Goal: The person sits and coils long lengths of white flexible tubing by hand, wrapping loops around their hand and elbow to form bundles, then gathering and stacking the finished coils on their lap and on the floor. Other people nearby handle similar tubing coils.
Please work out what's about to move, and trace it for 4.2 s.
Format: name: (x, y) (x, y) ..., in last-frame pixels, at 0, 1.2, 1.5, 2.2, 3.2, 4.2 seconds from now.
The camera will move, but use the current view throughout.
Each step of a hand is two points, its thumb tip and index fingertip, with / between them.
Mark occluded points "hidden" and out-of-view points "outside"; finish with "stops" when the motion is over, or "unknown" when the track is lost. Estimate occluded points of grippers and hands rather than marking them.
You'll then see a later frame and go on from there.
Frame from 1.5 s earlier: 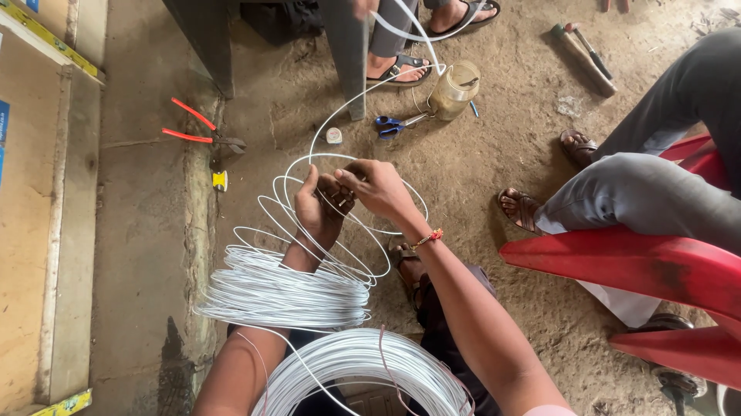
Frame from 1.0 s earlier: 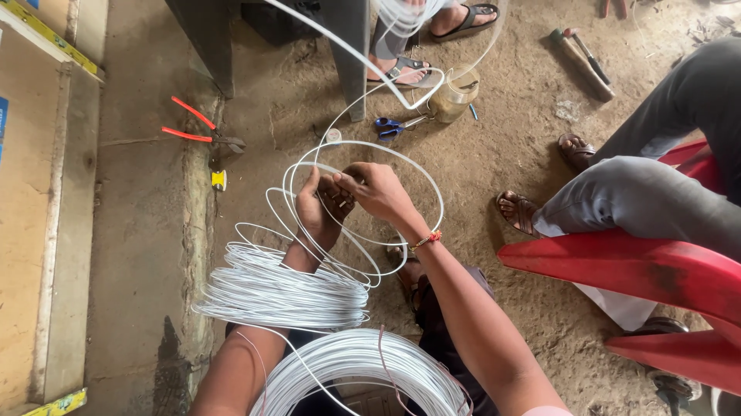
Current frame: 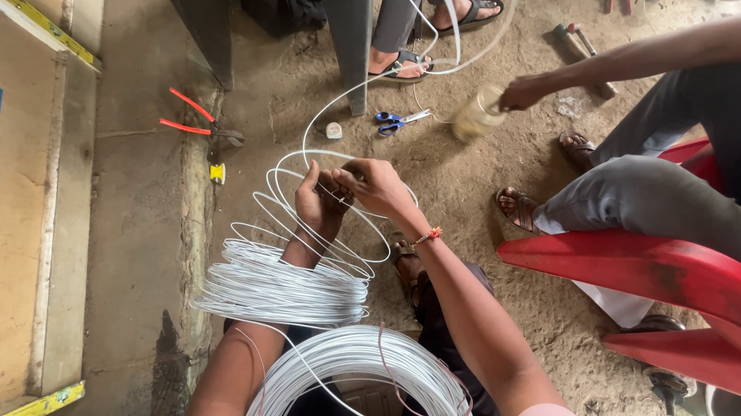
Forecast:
right hand: (336, 174)/(343, 178) (335, 176)/(345, 180) (335, 176)/(345, 181) (336, 178)/(346, 182) (333, 181)/(346, 186) (325, 189)/(336, 186)

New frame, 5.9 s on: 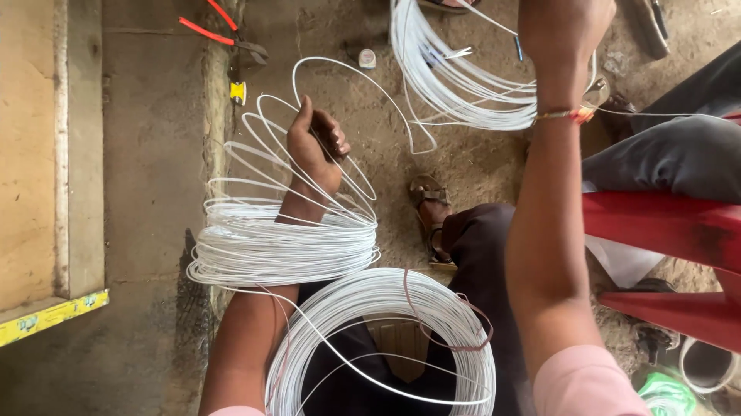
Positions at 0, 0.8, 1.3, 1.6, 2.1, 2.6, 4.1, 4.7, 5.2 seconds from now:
loose coil of white tubing: (285, 243) (292, 268) (300, 256) (290, 252) (289, 251) (281, 245) (282, 252) stops
smaller coil of white tubing: (475, 60) (473, 101) (439, 101) (446, 96) (436, 101) (421, 121) (438, 100) (425, 105) (396, 112)
left hand: (301, 98)/(322, 124) (337, 122)/(350, 153) (336, 126)/(350, 148) (356, 135)/(389, 160) (340, 115)/(365, 102) (328, 111)/(336, 105) (366, 131)/(376, 164) (352, 125)/(372, 144) (344, 120)/(366, 119)
right hand: (543, 0)/(545, 4) (493, 57)/(491, 66) (455, 69)/(456, 82) (453, 64)/(457, 78) (438, 72)/(442, 87) (416, 93)/(425, 107) (445, 67)/(449, 79) (426, 69)/(430, 82) (403, 81)/(398, 98)

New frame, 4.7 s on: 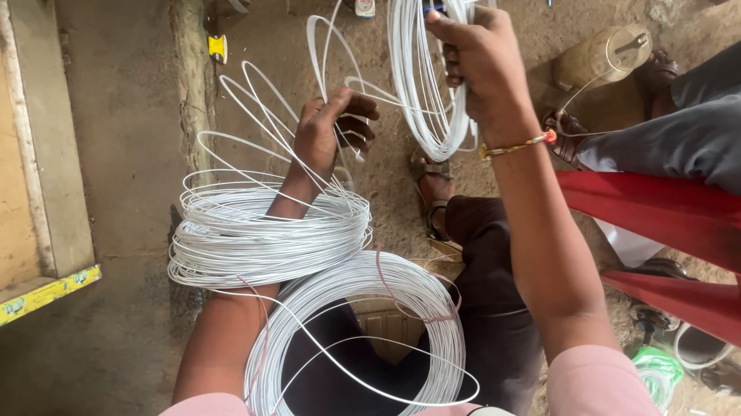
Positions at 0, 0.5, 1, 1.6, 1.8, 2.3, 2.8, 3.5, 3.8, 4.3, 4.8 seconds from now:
loose coil of white tubing: (270, 237) (271, 235) (269, 235) (266, 239) (320, 217) (312, 215) (272, 220) (265, 239) (258, 237) (250, 233) (254, 230)
smaller coil of white tubing: (431, 64) (393, 74) (376, 85) (382, 80) (369, 75) (403, 15) (422, 6) (404, 79) (388, 102) (358, 104) (331, 103)
left hand: (342, 89)/(367, 111) (333, 82)/(362, 78) (318, 75)/(343, 70) (309, 97)/(328, 107) (327, 109)/(336, 108) (351, 129)/(361, 138) (388, 165)/(404, 175) (324, 91)/(345, 103) (309, 76)/(354, 98) (316, 82)/(352, 83) (337, 81)/(358, 72)
right hand: (433, 16)/(438, 33) (402, 34)/(397, 56) (371, 61)/(376, 86) (403, 75)/(384, 77) (361, 56)/(344, 70) outside/(366, 18) outside/(377, 11) (408, 36)/(408, 54) (386, 59)/(386, 71) (347, 78)/(345, 69) (340, 109)/(354, 95)

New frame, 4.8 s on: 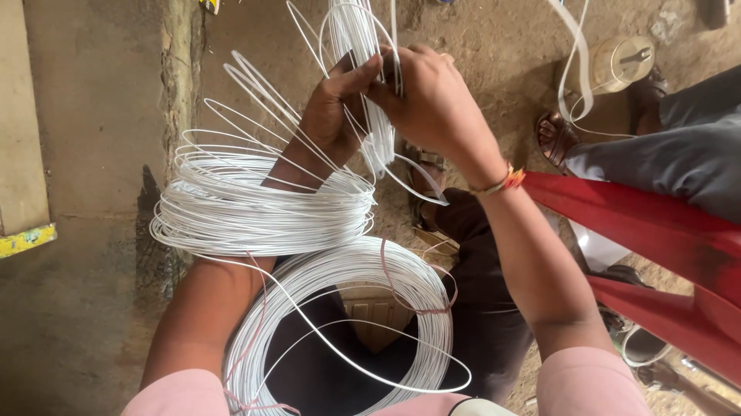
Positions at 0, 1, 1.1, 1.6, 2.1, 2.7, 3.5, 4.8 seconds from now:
smaller coil of white tubing: (361, 79) (337, 75) (338, 73) (343, 79) (343, 83) (342, 83) (343, 87) (344, 89)
left hand: (375, 56)/(394, 48) (348, 53)/(344, 50) (346, 51)/(342, 50) (341, 48)/(344, 50) stops
right hand: (369, 86)/(386, 73) outside outside outside outside outside outside outside

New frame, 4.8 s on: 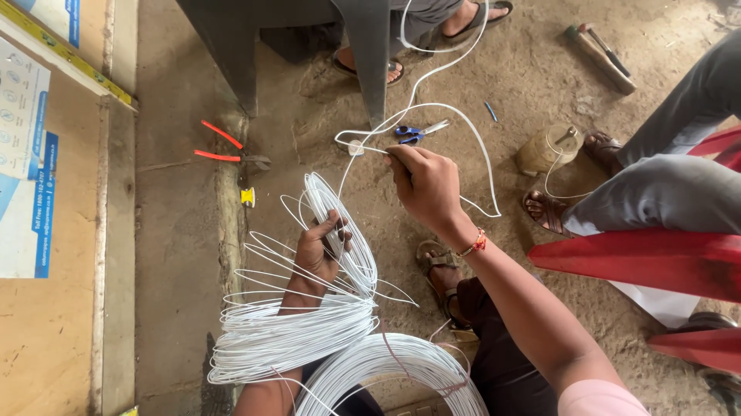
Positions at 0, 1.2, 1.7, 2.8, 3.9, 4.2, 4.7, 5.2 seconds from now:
smaller coil of white tubing: (340, 236) (342, 235) (341, 235) (340, 234) (336, 238) (328, 227) (335, 232) (328, 229)
left hand: (332, 211)/(337, 214) (332, 213)/(336, 217) (332, 217)/(336, 213) (333, 218)/(336, 219) (335, 225)/(334, 216) (316, 217)/(324, 217) (326, 217)/(333, 216) (316, 213)/(330, 212)
right hand: (391, 157)/(387, 153) (376, 171)/(378, 172) (353, 224)/(350, 222) (440, 127)/(452, 106) (354, 188)/(355, 181) (414, 148)/(427, 146) (365, 185)/(372, 189) (343, 206)/(355, 220)

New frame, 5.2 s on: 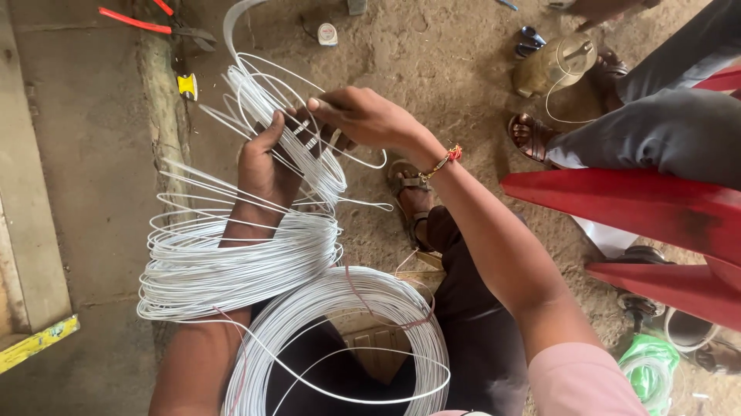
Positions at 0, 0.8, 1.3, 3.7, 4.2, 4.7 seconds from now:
loose coil of white tubing: (240, 267) (247, 238) (298, 217) hidden (245, 257) (262, 197)
smaller coil of white tubing: (289, 135) (284, 136) (286, 139) hidden (322, 154) (279, 142)
left hand: (274, 112)/(292, 112) (264, 115)/(277, 113) (253, 110)/(269, 112) unknown
right hand: (310, 106)/(324, 127) (361, 97)/(354, 83) (416, 44)/(416, 45) unknown

